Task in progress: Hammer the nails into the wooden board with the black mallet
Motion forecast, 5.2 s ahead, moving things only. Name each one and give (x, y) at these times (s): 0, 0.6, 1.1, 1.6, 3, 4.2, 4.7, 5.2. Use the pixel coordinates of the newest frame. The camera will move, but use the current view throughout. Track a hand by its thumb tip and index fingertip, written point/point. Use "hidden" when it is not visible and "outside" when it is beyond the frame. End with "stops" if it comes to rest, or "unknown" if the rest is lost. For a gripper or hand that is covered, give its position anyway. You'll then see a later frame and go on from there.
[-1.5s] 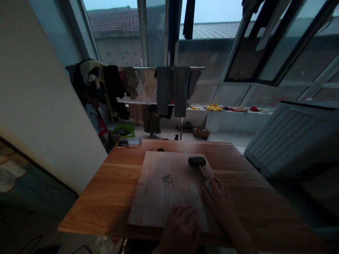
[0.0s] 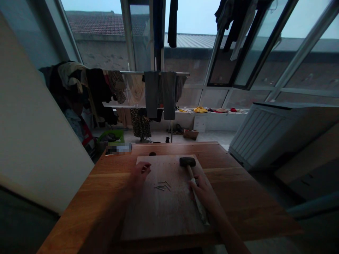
black mallet: (192, 179) (192, 180) (193, 179) hidden (179, 176) (170, 171) (167, 172) (179, 174)
metal nail: (149, 166) (150, 160) (150, 159) (149, 161) stops
left hand: (150, 167)/(152, 166) (147, 164)/(152, 162) (149, 163)/(153, 158) (150, 163)/(150, 160) (163, 185)/(165, 188) (155, 163)/(155, 155) (154, 164)/(156, 155) unknown

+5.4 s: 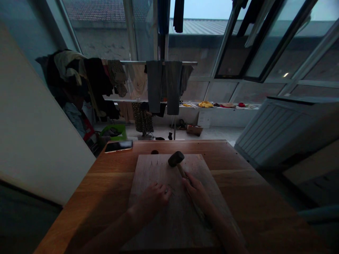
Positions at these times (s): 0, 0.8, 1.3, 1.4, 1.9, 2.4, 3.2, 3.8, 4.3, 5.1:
black mallet: (184, 176) (184, 176) (184, 176) (184, 176) (184, 175) (176, 174) (192, 179) (192, 179) (191, 179) (181, 175)
left hand: (161, 195)/(169, 197) (163, 160)/(166, 160) (162, 159)/(161, 159) (162, 160)/(162, 159) (161, 162)/(164, 159) (162, 163)/(164, 158) (170, 187)/(170, 190) (165, 161)/(165, 163) (165, 160)/(169, 162) (165, 162)/(170, 153)
right hand: (183, 178)/(180, 174) (183, 178)/(181, 173) (183, 178)/(180, 173) (183, 178)/(180, 173) (184, 178)/(181, 173) (174, 179)/(173, 169) (192, 182)/(189, 175) (193, 182)/(189, 176) (192, 181)/(189, 175) (183, 181)/(180, 171)

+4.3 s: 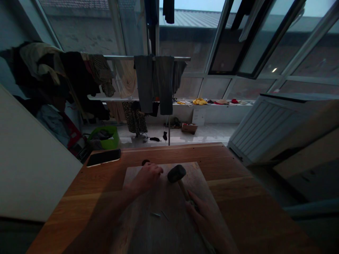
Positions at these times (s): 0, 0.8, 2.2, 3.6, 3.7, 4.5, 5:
black mallet: (186, 196) (175, 193) (190, 195) (196, 197) stops
metal nail: (165, 215) (165, 215) (166, 171) (166, 176) stops
left hand: (156, 174)/(162, 175) (157, 176)/(162, 164) (164, 175)/(171, 166) unknown
right hand: (187, 201)/(183, 189) (176, 202)/(173, 187) (190, 201)/(186, 188) (195, 204)/(193, 190) (195, 202)/(193, 190) (197, 200)/(194, 189) (196, 200)/(194, 189)

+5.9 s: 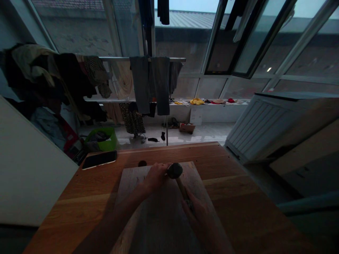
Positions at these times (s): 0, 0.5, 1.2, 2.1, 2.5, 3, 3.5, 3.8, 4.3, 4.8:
black mallet: (184, 193) (198, 197) (202, 195) (202, 195) (196, 191) (192, 192) (208, 197) (212, 197) (210, 197) (208, 194)
right hand: (183, 200)/(180, 185) (195, 202)/(192, 194) (200, 198)/(197, 190) (201, 198)/(198, 189) (194, 197)/(194, 185) (190, 199)/(189, 185) (206, 202)/(203, 193) (209, 199)/(204, 193) (208, 199)/(203, 192) (206, 198)/(201, 190)

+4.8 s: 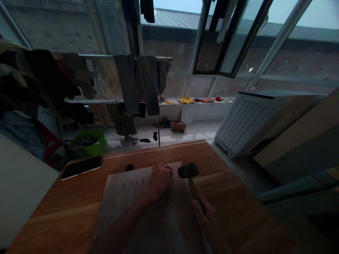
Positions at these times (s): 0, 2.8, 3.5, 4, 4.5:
black mallet: (194, 195) (176, 207) stops
left hand: (172, 175)/(174, 177) (104, 227)/(109, 214) (134, 180)/(135, 173) (138, 178)/(143, 177) (143, 177)/(146, 176)
right hand: (192, 199)/(189, 190) (202, 193)/(198, 183) (165, 173)/(162, 172) (160, 175)/(158, 176) (153, 176)/(150, 177)

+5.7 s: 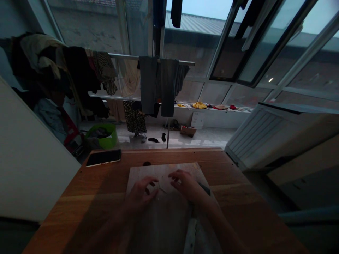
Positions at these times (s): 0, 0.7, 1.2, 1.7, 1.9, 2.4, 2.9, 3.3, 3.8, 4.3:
black mallet: (193, 213) (194, 211) (170, 219) (127, 227) (150, 223) (185, 223) (208, 221) (204, 220) (207, 219) (206, 217)
wooden board: (167, 210) (167, 210) (144, 220) (107, 228) (126, 223) (162, 217) stops
left hand: (155, 189)/(158, 183) (136, 247)/(137, 224) outside/(103, 236) outside/(44, 244) outside/(72, 244) (158, 217)/(159, 194) (168, 212)/(173, 203) (174, 200)/(176, 201) (185, 180)/(189, 178) (184, 180)/(188, 179)
right hand: (172, 181)/(168, 178) (193, 187)/(192, 186) (198, 227)/(195, 218) (153, 243)/(146, 227) (174, 234)/(168, 222) (184, 233)/(185, 210) (206, 229)/(206, 209) (205, 228)/(202, 211) (209, 226)/(208, 215) (204, 225)/(202, 215)

